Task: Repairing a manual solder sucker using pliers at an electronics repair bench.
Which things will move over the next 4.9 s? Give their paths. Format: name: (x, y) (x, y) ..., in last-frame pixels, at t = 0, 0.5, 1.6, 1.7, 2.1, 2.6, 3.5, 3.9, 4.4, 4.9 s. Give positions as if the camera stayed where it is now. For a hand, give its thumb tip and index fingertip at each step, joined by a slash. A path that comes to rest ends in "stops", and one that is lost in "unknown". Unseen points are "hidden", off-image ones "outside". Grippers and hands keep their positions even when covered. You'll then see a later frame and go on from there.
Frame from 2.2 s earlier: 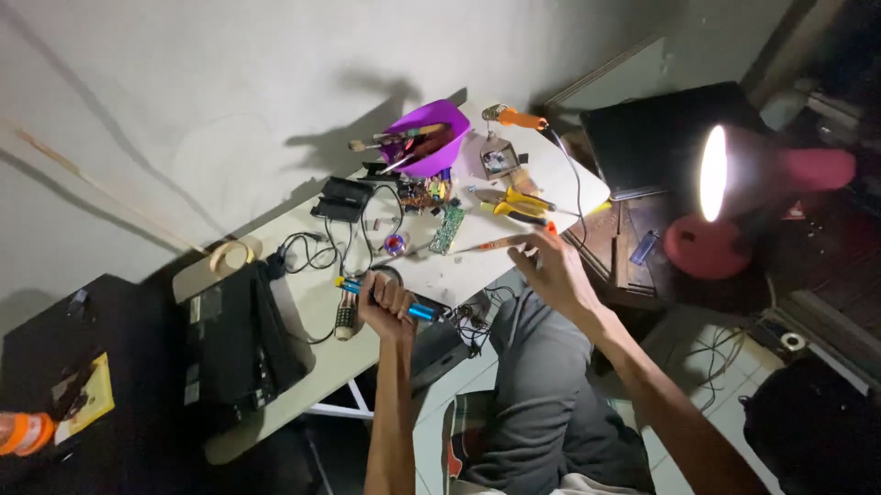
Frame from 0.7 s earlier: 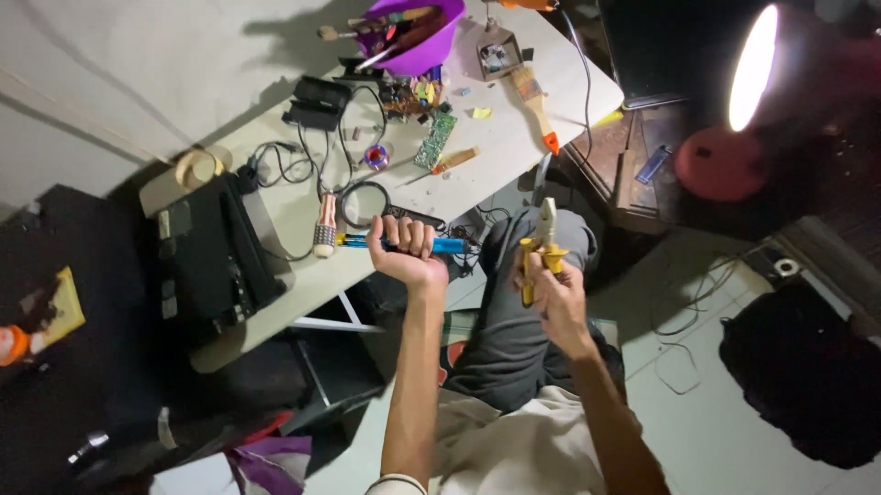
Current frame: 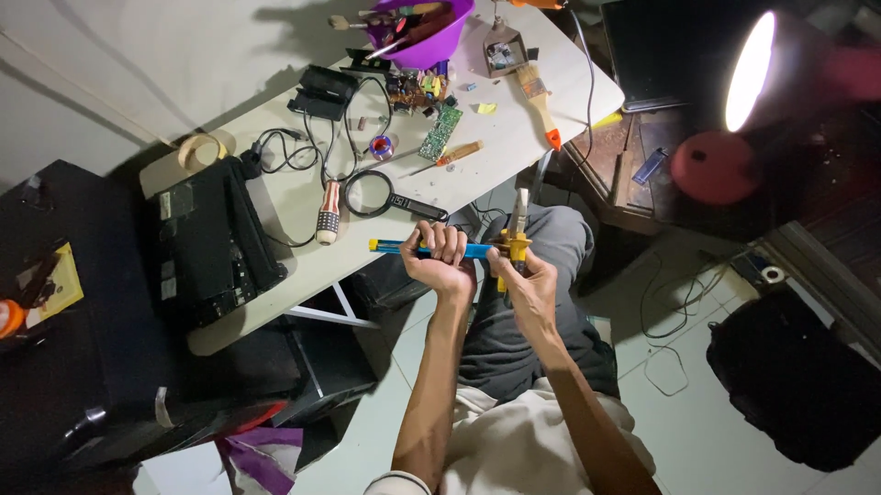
blue solder sucker: (438, 249) (474, 299) (468, 317) (457, 308) (437, 294) (439, 286) (444, 291) (448, 294) (462, 290) (459, 287)
yellow-handled pliers: (513, 245) (533, 230) (521, 266) (526, 264) (512, 259) (503, 253) (509, 266) (512, 270) (530, 259) (524, 256)
solder sucker nozzle tip: hidden hidden hidden (490, 260) (465, 240) (470, 232) (478, 243) (482, 247) (498, 241) (491, 239)
left hand: (418, 231)/(428, 251) (457, 267)/(470, 242) (489, 290)/(498, 285) (471, 279)/(483, 277) (450, 258)/(463, 259) (455, 254)/(468, 251) (470, 254)/(475, 273) (476, 259)/(482, 274) (490, 250)/(504, 253) (486, 248)/(502, 252)
right hand: (487, 246)/(490, 257) (509, 246)/(512, 257) (519, 283)/(525, 280) (523, 281)/(525, 283) (513, 285)/(515, 282) (508, 275)/(502, 273) (512, 284)/(503, 286) (505, 286)/(502, 278) (543, 277)/(523, 260) (539, 282)/(523, 262)

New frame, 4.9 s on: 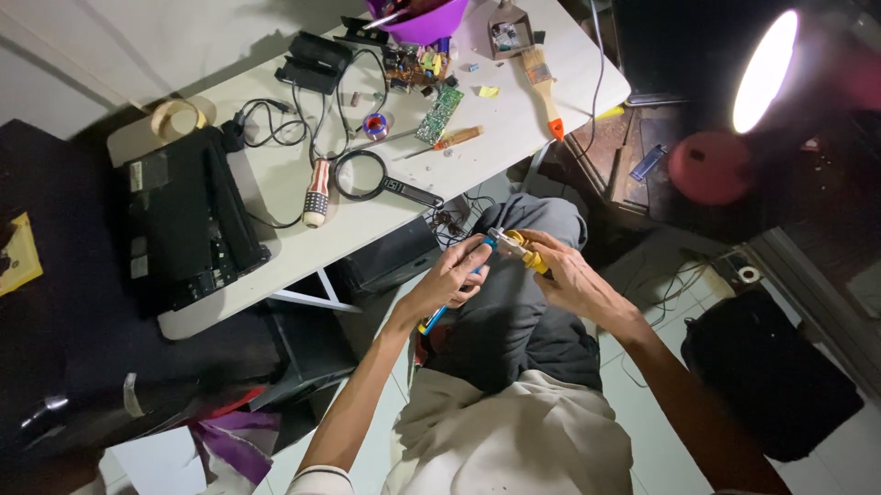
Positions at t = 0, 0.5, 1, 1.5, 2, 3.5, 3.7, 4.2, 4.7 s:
blue solder sucker: (458, 282) (460, 279) (465, 278) (469, 279) (465, 277) (478, 272) (478, 272) (472, 268) (470, 268)
solder sucker nozzle tip: (494, 234) (498, 232) (501, 232) (505, 228) (506, 230) (513, 218) stops
left hand: (489, 243)/(504, 247) (492, 244)/(500, 261) (499, 250)/(484, 267) (511, 254)/(485, 277) (496, 236)/(498, 263) (498, 222)/(501, 254) (498, 223)/(500, 253) (492, 212)/(488, 247) (491, 221)/(501, 242)
right hand: (537, 278)/(522, 257) (532, 277)/(525, 241) (537, 271)/(514, 235) (539, 265)/(514, 233) (538, 266)/(517, 232) (535, 267)/(526, 235) (536, 265)/(525, 231) (536, 262)/(524, 230) (542, 259)/(521, 225)

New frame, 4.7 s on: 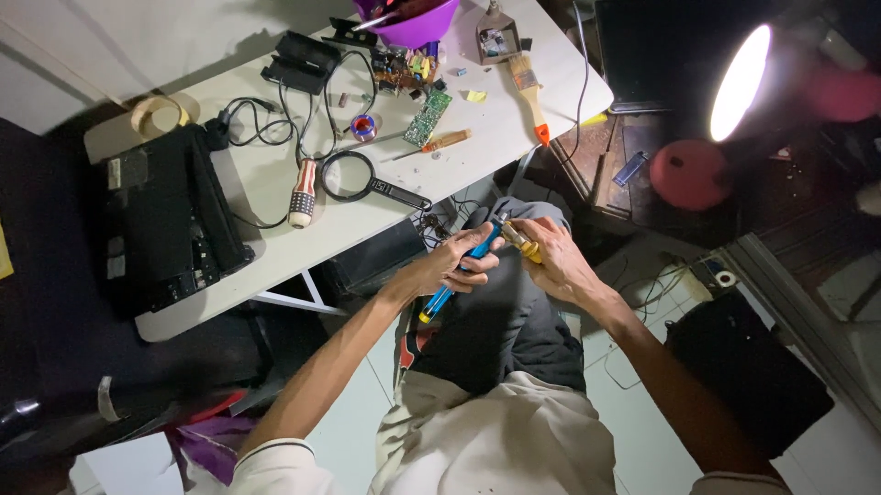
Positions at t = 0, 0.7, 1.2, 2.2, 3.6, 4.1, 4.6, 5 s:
blue solder sucker: (460, 271) (461, 272) (451, 268) (469, 269) (561, 201) (590, 198) (576, 203) (567, 199)
yellow-handled pliers: (526, 246) (526, 249) (522, 247) (529, 242) (524, 303) (527, 303) stops
solder sucker nozzle tip: (500, 219) (498, 222) (494, 221) (502, 216) (591, 151) (631, 165) (631, 183) (602, 158)
left hand: (481, 224)/(491, 246) (488, 229)/(492, 250) (490, 231)/(488, 251) (486, 219)/(498, 248) (584, 170)/(599, 166) (620, 193)/(627, 157) (612, 204)/(619, 175) (597, 187)/(581, 176)
right hand: (530, 263)/(511, 229) (524, 259)/(507, 233) (523, 258)/(503, 234) (524, 257)/(516, 226) (520, 319)/(498, 295) (523, 319)/(501, 297) (533, 314)/(502, 293) (535, 317)/(495, 292)

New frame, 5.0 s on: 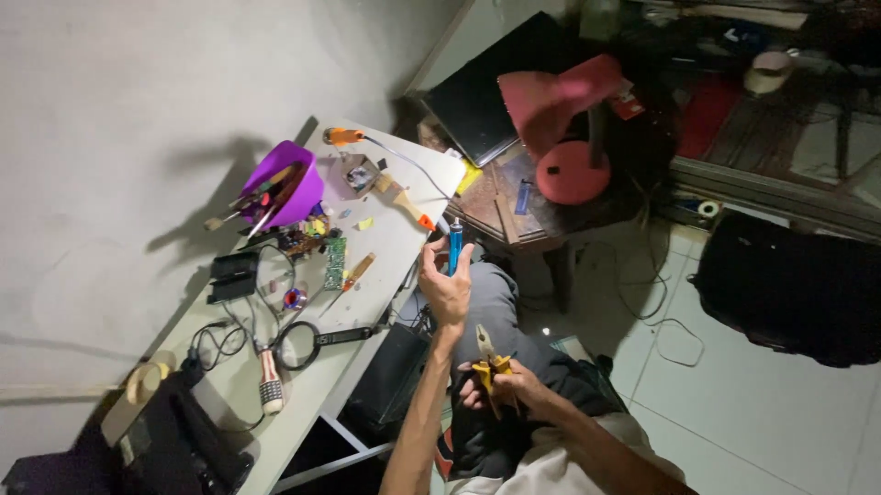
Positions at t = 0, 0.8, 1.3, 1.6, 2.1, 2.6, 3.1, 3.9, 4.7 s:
blue solder sucker: (453, 268) (437, 329) (429, 335) (424, 338) (424, 339) (423, 342) (421, 347) (427, 355) (420, 358)
yellow-handled pliers: (491, 366) (500, 297) (483, 300) (480, 300) (479, 304) (475, 307) (475, 309) (477, 320) (475, 320)
solder sucker nozzle tip: (457, 223) (436, 278) (440, 288) (437, 291) (436, 293) (433, 296) (433, 300) (441, 309) (443, 307)
left hand: (469, 245)/(452, 245) (443, 298)/(445, 295) (445, 313)/(435, 299) (441, 311)/(431, 290) (440, 318)/(430, 292) (435, 318)/(427, 294) (434, 324)/(428, 299) (448, 329)/(441, 333) (443, 328)/(429, 315)
right hand: (493, 376)/(458, 369) (510, 318)/(494, 305) (490, 319)/(475, 292) (491, 323)/(477, 294) (485, 327)/(474, 300) (484, 329)/(476, 304) (483, 331)/(479, 313) (484, 339)/(482, 322) (484, 340)/(478, 324)

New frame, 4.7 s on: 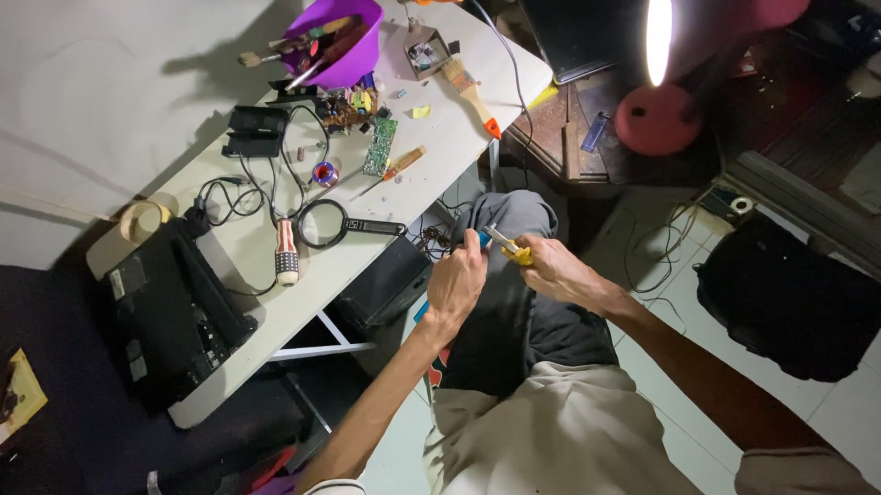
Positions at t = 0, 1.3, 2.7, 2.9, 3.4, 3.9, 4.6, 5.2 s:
blue solder sucker: (453, 275) (458, 291) (460, 296) (460, 300) (461, 282) (460, 280) (458, 291) (457, 287)
yellow-handled pliers: (518, 252) (518, 259) (519, 270) (523, 268) (523, 253) stops
solder sucker nozzle tip: (490, 230) (486, 237) (491, 249) (491, 245) (490, 231) (490, 228) (489, 234) (484, 233)
left hand: (486, 251)/(472, 234) (488, 247)/(484, 252) (489, 267)/(480, 259) (490, 254)/(491, 273) (488, 249)/(485, 253) (489, 246)/(485, 245) (482, 247)/(493, 255) (480, 250)/(485, 256)
right hand: (523, 274)/(518, 256) (525, 278)/(517, 262) (526, 290)/(517, 274) (532, 290)/(518, 268) (529, 274)/(519, 253) (535, 271)/(522, 253) (533, 269)/(518, 250) (530, 266)/(511, 247)

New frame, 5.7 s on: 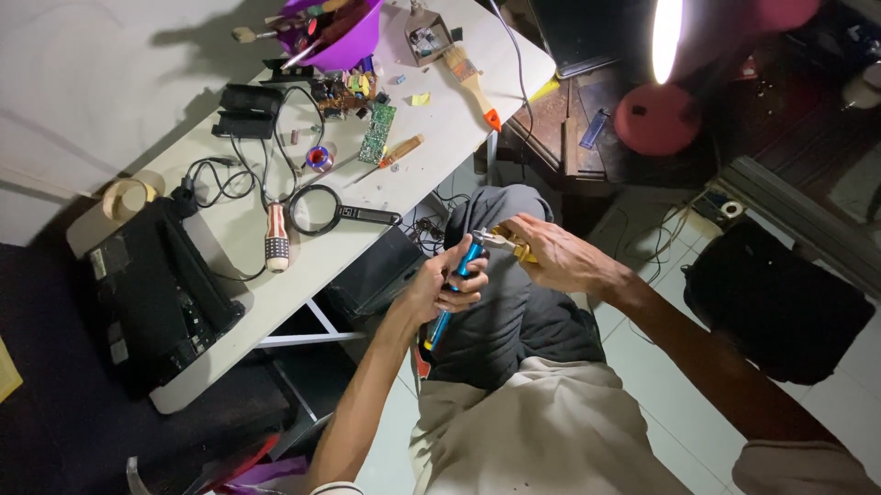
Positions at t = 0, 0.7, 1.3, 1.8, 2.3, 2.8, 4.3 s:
blue solder sucker: (454, 289) (452, 292) (456, 282) (456, 276) (457, 279) (453, 270) (383, 256)
yellow-handled pliers: (518, 247) (521, 248) (525, 244) (522, 241) (526, 233) (528, 235) (477, 188)
solder sucker nozzle tip: (480, 234) (483, 234) (488, 226) (483, 222) (490, 212) (479, 221) (395, 210)
left hand: (464, 236)/(470, 268) (472, 235)/(488, 261) (475, 240)/(487, 247) (484, 240)/(481, 242) (463, 230)/(490, 246) (465, 224)/(484, 232) (406, 213)/(408, 199)
right hand: (527, 268)/(507, 245) (529, 267)/(504, 244) (532, 263)/(511, 241) (530, 263)/(509, 239) (531, 252)/(512, 226) (537, 258)/(518, 232) (448, 191)/(464, 206)

